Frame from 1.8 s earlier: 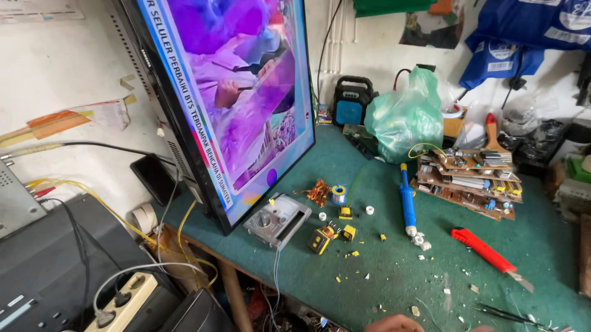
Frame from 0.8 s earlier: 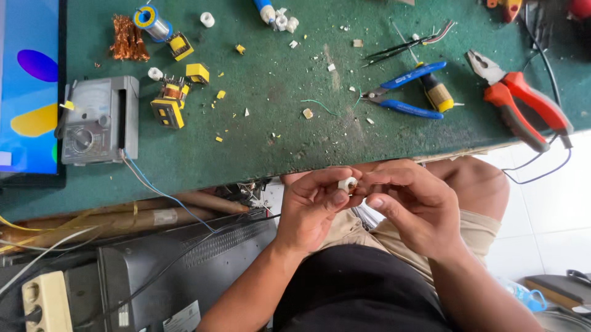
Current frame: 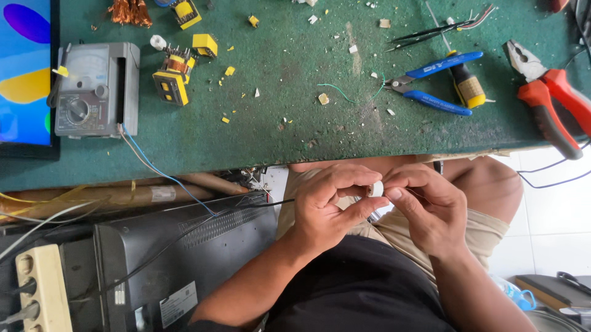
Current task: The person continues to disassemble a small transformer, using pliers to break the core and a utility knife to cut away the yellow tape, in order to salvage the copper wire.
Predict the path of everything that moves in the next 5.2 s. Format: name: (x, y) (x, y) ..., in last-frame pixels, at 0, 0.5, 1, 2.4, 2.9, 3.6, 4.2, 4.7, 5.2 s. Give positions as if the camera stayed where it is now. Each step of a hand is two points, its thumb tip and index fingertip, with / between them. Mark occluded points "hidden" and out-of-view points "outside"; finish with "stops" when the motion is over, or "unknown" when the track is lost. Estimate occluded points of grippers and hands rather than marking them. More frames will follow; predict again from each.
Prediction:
small white ring core with copper winding: (376, 189) (384, 201) (391, 213) (385, 206) (383, 206) (345, 210) (343, 94) (341, 85) (338, 90)
black tweezers: (422, 35) (422, 35) (422, 35) (422, 35) (422, 35) (422, 34) (429, 18) (397, 69) (390, 94)
left hand: (385, 202)/(374, 174) (391, 205)/(388, 188) (390, 208)/(389, 195) (392, 213)/(382, 195) (394, 213)/(385, 197) (350, 228)/(342, 204) (355, 99)/(336, 91) (348, 92)/(340, 69) (343, 95)/(339, 77)
right hand: (387, 190)/(389, 187) (388, 202)/(387, 199) (396, 211)/(393, 207) (389, 207)/(389, 203) (378, 208)/(379, 204) (451, 37)/(439, 25) (437, 39)/(434, 19) (396, 80)/(394, 66) (380, 97)/(384, 83)

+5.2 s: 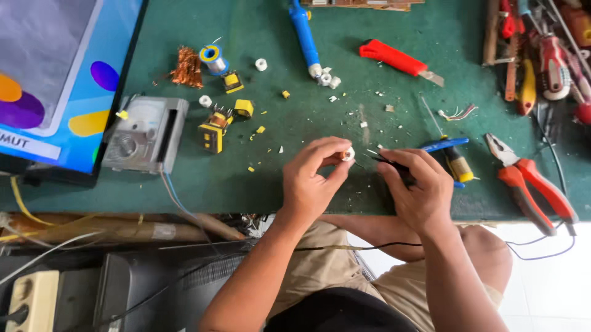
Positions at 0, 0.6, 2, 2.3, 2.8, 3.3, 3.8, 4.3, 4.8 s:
small white ring core with copper winding: (347, 154) (356, 156) (358, 155) (364, 158) (368, 162) (367, 166) (368, 169) (376, 179) (377, 183)
black tweezers: (388, 161) (374, 158) (404, 159) (397, 154) (417, 178) (419, 175) (421, 172) (422, 169) (411, 166)
left hand: (351, 158)/(349, 144) (356, 158)/(360, 145) (359, 154)/(361, 145) (364, 158)/(368, 147) (368, 159)/(372, 154) (370, 176)/(362, 144) (370, 177)/(370, 159) (380, 185)/(379, 171) (380, 185)/(382, 175)
right hand: (380, 163)/(384, 153) (377, 164)/(375, 156) (390, 164)/(393, 156) (395, 160)/(394, 154) (375, 184)/(385, 167) (400, 169)/(403, 170) (396, 185)/(411, 146) (381, 174)/(381, 173) (380, 179)/(384, 182)

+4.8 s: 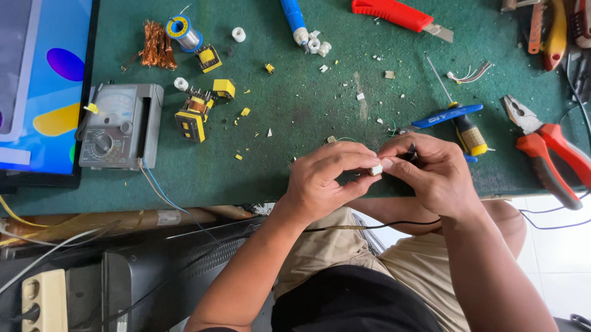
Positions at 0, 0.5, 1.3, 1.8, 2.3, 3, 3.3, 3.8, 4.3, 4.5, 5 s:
small white ring core with copper winding: (375, 169) (374, 162) (372, 169) hidden hidden (370, 160) (366, 155) (366, 154) (360, 150) (361, 152) (363, 159)
black tweezers: (411, 155) (416, 147) (422, 152) (422, 154) (439, 163) (377, 170) (373, 168) (372, 165) (366, 163) stops
left hand: (377, 173)/(379, 162) (373, 165)/(373, 152) (368, 166)/(367, 158) (370, 173)/(373, 165) (360, 155)/(364, 150) (370, 162)/(370, 151) (374, 172)/(370, 144) (373, 166)/(368, 143) (369, 161)/(359, 139) (367, 160)/(361, 142) (369, 168)/(364, 151)
right hand: (379, 163)/(383, 165) (387, 156)/(387, 160) (385, 156)/(385, 157) (385, 159)/(384, 155) (437, 165)/(436, 144) (381, 168)/(383, 156) (383, 163)/(384, 156) (385, 159)/(386, 154) (379, 160)/(382, 150) (380, 159)/(383, 149) (384, 168)/(383, 157)

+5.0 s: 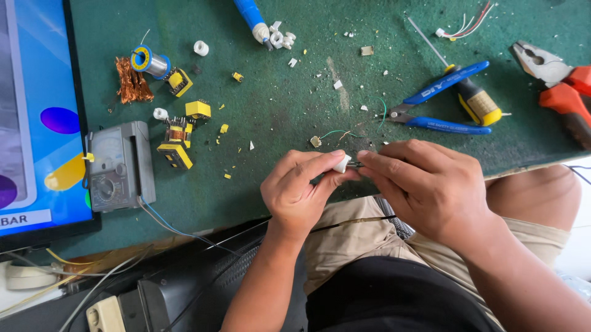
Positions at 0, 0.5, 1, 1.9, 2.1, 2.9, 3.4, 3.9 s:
small white ring core with copper winding: (342, 163) (339, 175) (302, 176) (299, 148) (303, 147) (311, 161) (316, 171) (316, 171)
black tweezers: (356, 165) (357, 164) (384, 48) stops
blue-handled flush cutters: (438, 104) (438, 104) (411, 115) (435, 98) (437, 93) (361, 167) (354, 176) (356, 177)
left hand: (353, 169)/(338, 156) (353, 180)/(335, 161) (320, 188)/(298, 170) (305, 161)/(301, 137) (303, 161)/(301, 136) (314, 173)/(308, 161) (320, 179)/(316, 170) (313, 182)/(312, 172)
right hand: (365, 170)/(361, 158) (361, 179)/(360, 181) (405, 106)/(428, 98) (394, 126)/(428, 96) (411, 116)/(423, 109) (343, 189)/(366, 177) (340, 200)/(392, 199) (346, 195)/(391, 191)

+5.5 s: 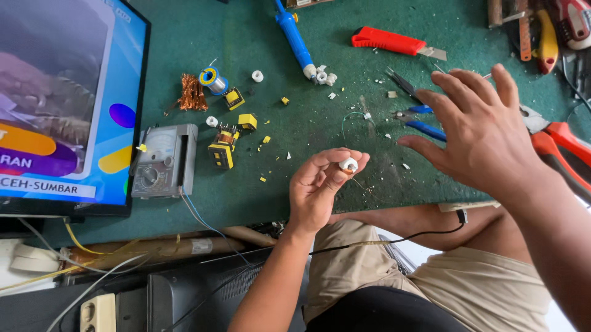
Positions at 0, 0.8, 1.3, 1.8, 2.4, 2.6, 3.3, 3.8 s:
small white ring core with copper winding: (348, 166) (354, 160) (365, 173) (373, 176) (360, 153) (365, 153) (373, 163) (374, 168)
left hand: (341, 173)/(345, 157) (350, 163)/(351, 157) (363, 177)/(361, 171) (374, 178)/(368, 157) (361, 156)/(354, 136) (366, 160)/(357, 136) (377, 168)/(369, 151) (375, 172)/(365, 155)

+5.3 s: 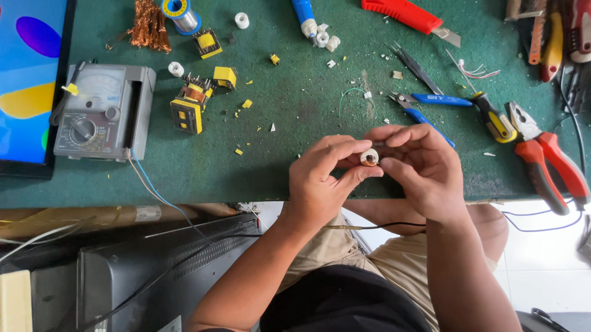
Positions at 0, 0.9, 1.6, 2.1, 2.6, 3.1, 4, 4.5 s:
small white ring core with copper winding: (369, 158) (375, 160) (357, 143) (342, 132) (354, 144) (365, 156) (367, 156) (375, 163)
left hand: (378, 161)/(369, 143) (385, 167)/(377, 149) (352, 149)/(358, 135) (337, 128)/(349, 125) (367, 158)/(349, 136) (375, 164)/(364, 144) (376, 159)/(374, 147) (373, 167)/(374, 164)
right hand: (381, 163)/(392, 145) (406, 157)/(414, 152) (455, 135)/(461, 135) (416, 149)/(449, 138) (379, 143)/(378, 139) (383, 161)/(380, 159) (382, 164)/(374, 163) (442, 81)/(446, 66)

